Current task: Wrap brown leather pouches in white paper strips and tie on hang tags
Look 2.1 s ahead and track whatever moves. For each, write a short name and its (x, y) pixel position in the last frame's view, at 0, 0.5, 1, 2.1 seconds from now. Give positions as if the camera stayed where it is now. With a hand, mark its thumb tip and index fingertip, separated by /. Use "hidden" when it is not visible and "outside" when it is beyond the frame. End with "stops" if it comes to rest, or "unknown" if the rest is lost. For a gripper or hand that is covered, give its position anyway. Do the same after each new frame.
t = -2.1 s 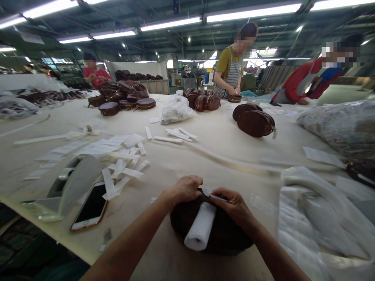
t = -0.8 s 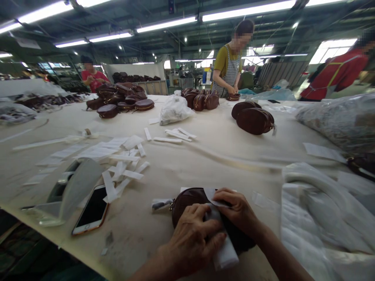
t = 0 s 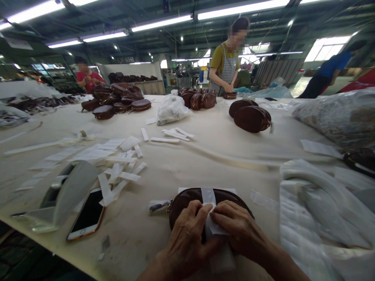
left hand: (216, 238)/(213, 206) (224, 242)/(217, 224) (218, 255)/(219, 245) (211, 256)/(222, 249)
right hand: (217, 220)/(211, 224) (226, 240)/(212, 231) (230, 260)/(215, 234) (231, 247)/(219, 240)

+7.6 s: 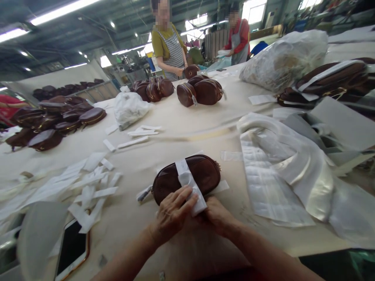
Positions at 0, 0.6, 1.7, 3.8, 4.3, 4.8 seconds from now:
white paper wrap strip: (192, 190) (187, 182) (189, 185) (188, 189) (182, 180) (184, 177)
left hand: (188, 205)/(197, 197) (191, 209)/(194, 201) (194, 206)/(199, 199) (190, 208)/(195, 199) (188, 198)/(179, 181) (189, 191)/(192, 183)

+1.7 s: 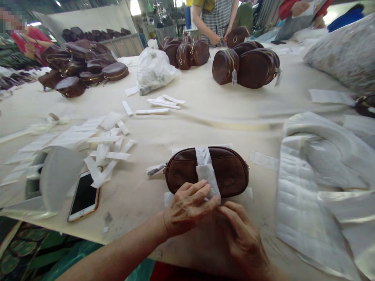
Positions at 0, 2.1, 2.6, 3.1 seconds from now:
white paper wrap strip: (207, 180) (207, 184) (202, 172) (204, 168)
left hand: (209, 205)/(218, 199) (206, 208)/(214, 200) (206, 196)/(201, 175) (207, 187)/(212, 178)

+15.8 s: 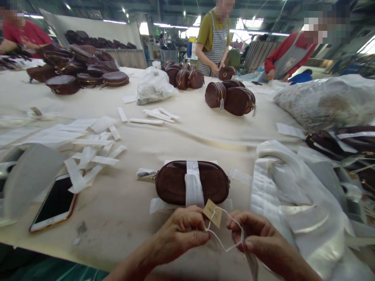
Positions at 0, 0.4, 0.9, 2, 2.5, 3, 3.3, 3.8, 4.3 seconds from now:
brown leather pouch: (192, 183) (192, 183) (192, 183) (192, 183) (192, 183) (194, 182) (200, 185) (200, 183) (197, 184)
hang tag with string loop: (230, 230) (223, 235) (218, 247) (205, 255) (184, 237) (170, 179) (165, 161) (157, 164) (155, 173)
left hand: (212, 238)/(200, 245) (199, 252)/(187, 248) (200, 249)/(184, 250) (193, 242)/(188, 250) (177, 242)/(175, 249) (147, 186)/(151, 182) (154, 183)/(158, 181) (153, 179)/(157, 169) (153, 184)/(156, 175)
right hand: (246, 247)/(235, 230) (231, 265)/(216, 218) (220, 277)/(197, 231) (210, 271)/(195, 255) unknown

